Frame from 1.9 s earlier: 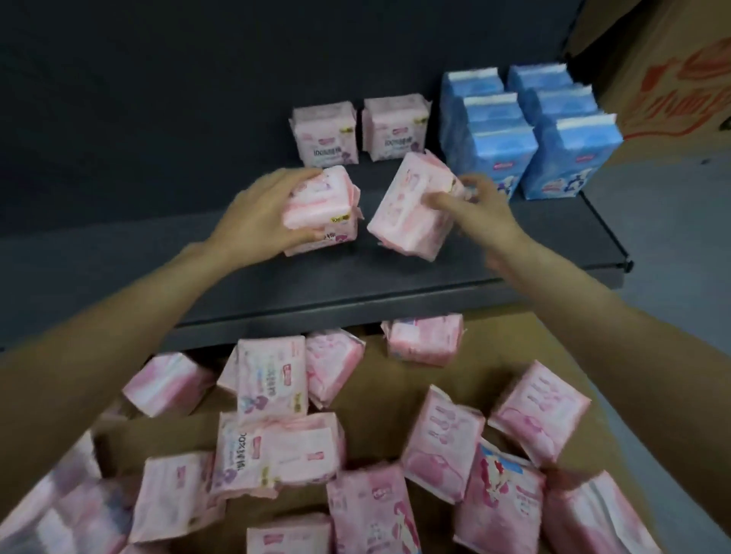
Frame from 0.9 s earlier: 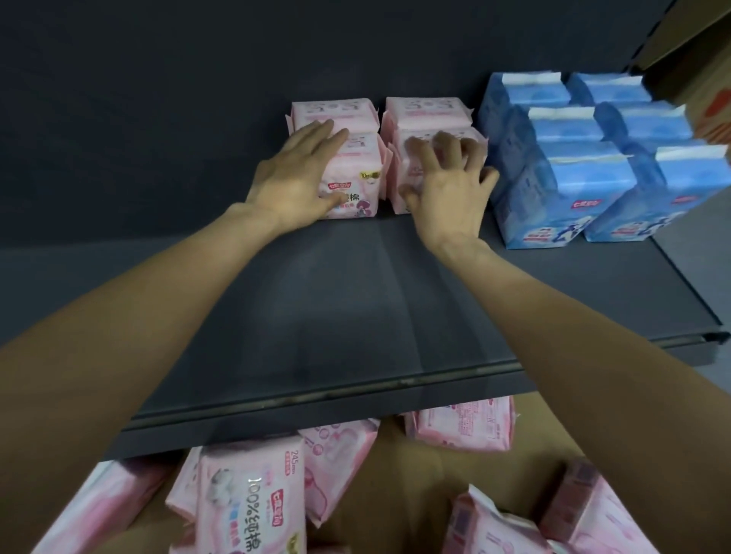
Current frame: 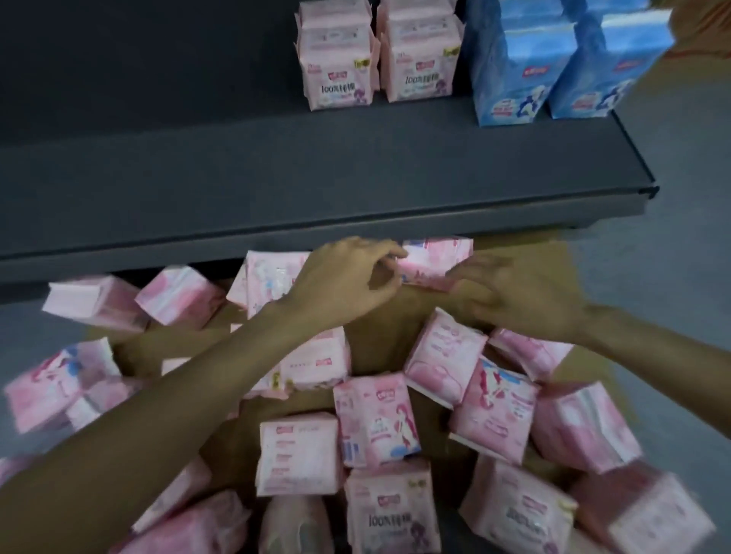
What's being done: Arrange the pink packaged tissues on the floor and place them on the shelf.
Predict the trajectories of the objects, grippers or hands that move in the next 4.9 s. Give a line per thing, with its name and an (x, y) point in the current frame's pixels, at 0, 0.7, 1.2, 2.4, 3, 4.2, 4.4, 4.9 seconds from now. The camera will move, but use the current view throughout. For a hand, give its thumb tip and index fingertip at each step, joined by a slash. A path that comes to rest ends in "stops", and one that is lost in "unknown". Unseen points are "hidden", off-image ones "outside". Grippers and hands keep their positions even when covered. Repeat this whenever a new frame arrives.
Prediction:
light pink tissue pack: (299, 455) (299, 455) (304, 456) (266, 253) (346, 145) (350, 101) (350, 101) (341, 93)
light pink tissue pack: (274, 278) (274, 278) (274, 278) (394, 230) (440, 134) (421, 94) (420, 94) (435, 83)
right hand: (461, 304)/(446, 288) (367, 430)/(367, 400) (299, 333)/(287, 294) (387, 258)/(408, 199) (437, 156)/(460, 85) (435, 101)/(418, 42) (440, 97)/(422, 40) (426, 257)/(411, 238)

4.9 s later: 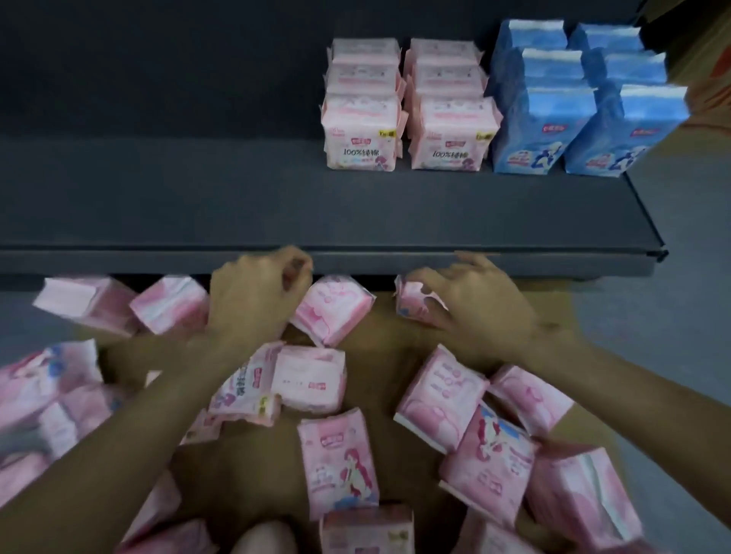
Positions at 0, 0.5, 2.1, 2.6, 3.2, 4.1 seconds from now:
light pink tissue pack: (249, 385) (249, 385) (231, 374) (357, 180) (355, 167) (367, 173)
light pink tissue pack: (254, 315) (254, 315) (361, 311) (439, 182) (446, 172) (456, 182)
left hand: (308, 259)/(306, 261) (262, 419)/(239, 348) (233, 394)/(237, 341) (351, 209)/(329, 142) (353, 188)/(318, 128) (343, 291)/(346, 274)
right hand: (429, 299)/(416, 278) (320, 332)/(288, 315) (362, 334)/(374, 263) (435, 203)/(447, 133) (444, 184)/(435, 128) (451, 340)/(442, 323)

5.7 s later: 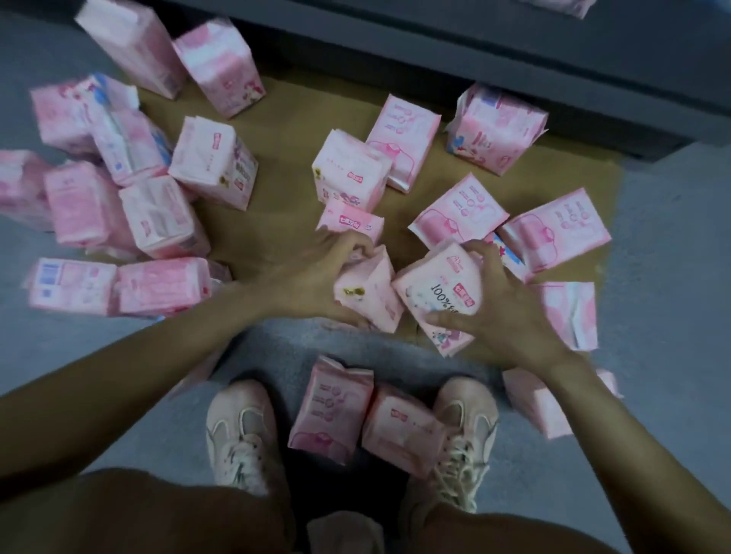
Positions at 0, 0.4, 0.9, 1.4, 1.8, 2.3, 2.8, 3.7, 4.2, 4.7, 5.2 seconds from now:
light pink tissue pack: (368, 290) (346, 161) outside outside outside outside outside stops
light pink tissue pack: (441, 296) (488, 137) outside outside outside outside outside stops
light pink tissue pack: (403, 430) (403, 430) (403, 430) (403, 430) (403, 430) (403, 430) (403, 430) (403, 430) (403, 430) (460, 337) (474, 292)
light pink tissue pack: (554, 400) (554, 400) (554, 400) (554, 400) (554, 400) (554, 400) (554, 400) (554, 400) (554, 400) (554, 400) (557, 381)
left hand: (367, 325)/(369, 251) (359, 148)/(330, 98) outside outside outside outside outside (463, 266)/(495, 229) (456, 309)/(481, 289) (429, 365)/(478, 303) (474, 315)/(463, 257)
right hand: (421, 317)/(457, 251) (476, 134)/(526, 74) outside outside outside outside outside (542, 315)/(558, 288) (412, 494)/(418, 404) (456, 374)/(492, 313) (563, 427)/(558, 366)

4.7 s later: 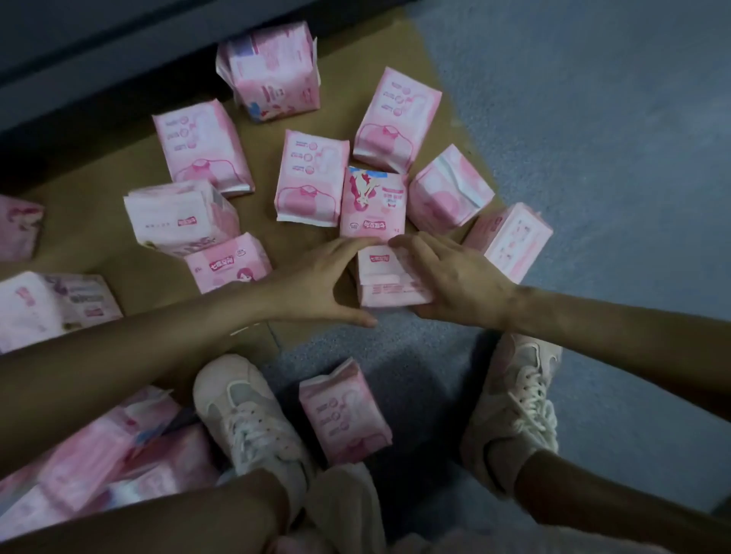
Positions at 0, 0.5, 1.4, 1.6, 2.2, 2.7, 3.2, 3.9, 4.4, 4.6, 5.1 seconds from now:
light pink tissue pack: (392, 275) (371, 231) outside outside outside outside outside outside stops
light pink tissue pack: (508, 242) (491, 242) outside outside outside outside outside outside stops
light pink tissue pack: (96, 316) (96, 316) (96, 316) (96, 316) (96, 316) (96, 316) (96, 316) (96, 316) (93, 307) (91, 303) (94, 266)
light pink tissue pack: (180, 217) (180, 217) (180, 217) (180, 217) (180, 217) (180, 217) (180, 217) (180, 217) (175, 222) (172, 217) (147, 184)
left hand: (379, 324)/(382, 238) (381, 254)/(341, 209) outside outside outside outside outside outside (62, 254)/(10, 242) (90, 292)/outside (49, 264)/outside
right hand: (411, 307)/(397, 237) (520, 274)/(482, 232) (53, 29)/outside outside outside outside outside outside (173, 255)/(133, 179) (164, 243)/(150, 171) (115, 180)/(126, 131)

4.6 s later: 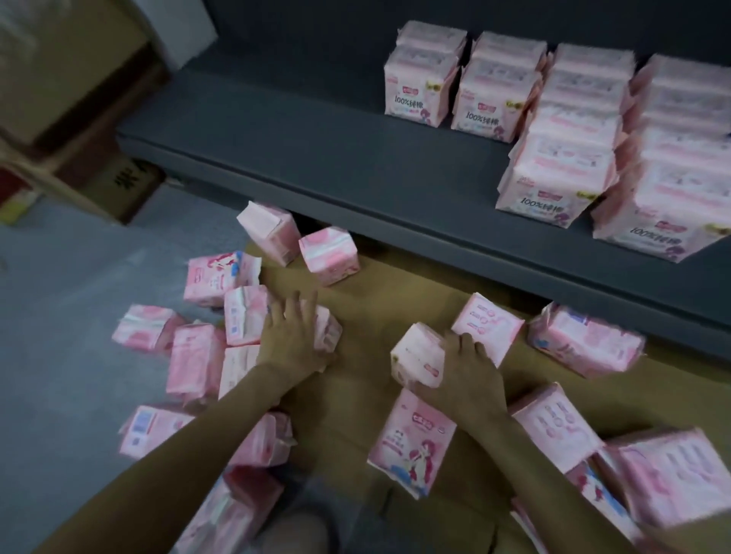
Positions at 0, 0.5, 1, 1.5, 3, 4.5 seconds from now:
light pink tissue pack: (316, 331) (344, 322) (323, 240) (356, 98) (406, 115) (411, 117)
light pink tissue pack: (420, 355) (434, 327) (441, 261) (469, 102) (474, 119) (481, 133)
left hand: (336, 346)/(308, 287) (345, 325)/(314, 297) (316, 253)/(288, 207) (354, 103)/(336, 54) (388, 131)/(413, 73) (405, 140)/(417, 74)
right hand: (406, 376)/(443, 327) (427, 326)/(457, 301) (434, 264)/(474, 230) (455, 82)/(508, 52) (463, 129)/(501, 71) (464, 134)/(487, 89)

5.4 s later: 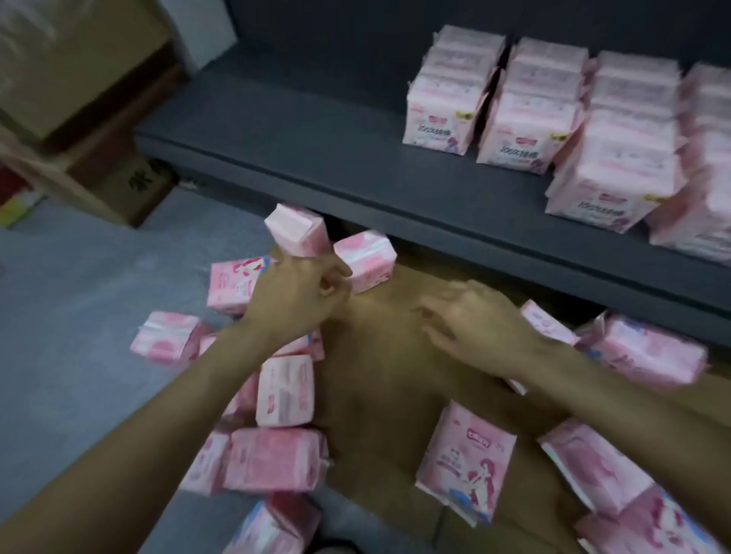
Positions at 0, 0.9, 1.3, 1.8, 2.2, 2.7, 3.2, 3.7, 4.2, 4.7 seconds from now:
light pink tissue pack: (286, 391) (307, 398) (383, 344) (361, 411) (359, 410) (498, 257) (498, 296) (462, 163) (428, 135) (453, 143)
left hand: (347, 283)/(348, 276) (283, 393)/(276, 377) (266, 372)/(253, 343) outside/(257, 497) (316, 466)/(291, 398) (465, 304)/(435, 240) (479, 334)/(458, 247) (439, 191)/(418, 136) (405, 154)/(385, 126) (524, 341)/(530, 322)
right hand: (419, 318)/(407, 305) (354, 394)/(312, 366) (385, 362)/(380, 303) (379, 427)/(360, 366) (366, 410)/(378, 370) (518, 285)/(520, 239) (503, 288)/(512, 266) (464, 188)/(498, 124) (446, 161)/(467, 112) (604, 421)/(581, 402)

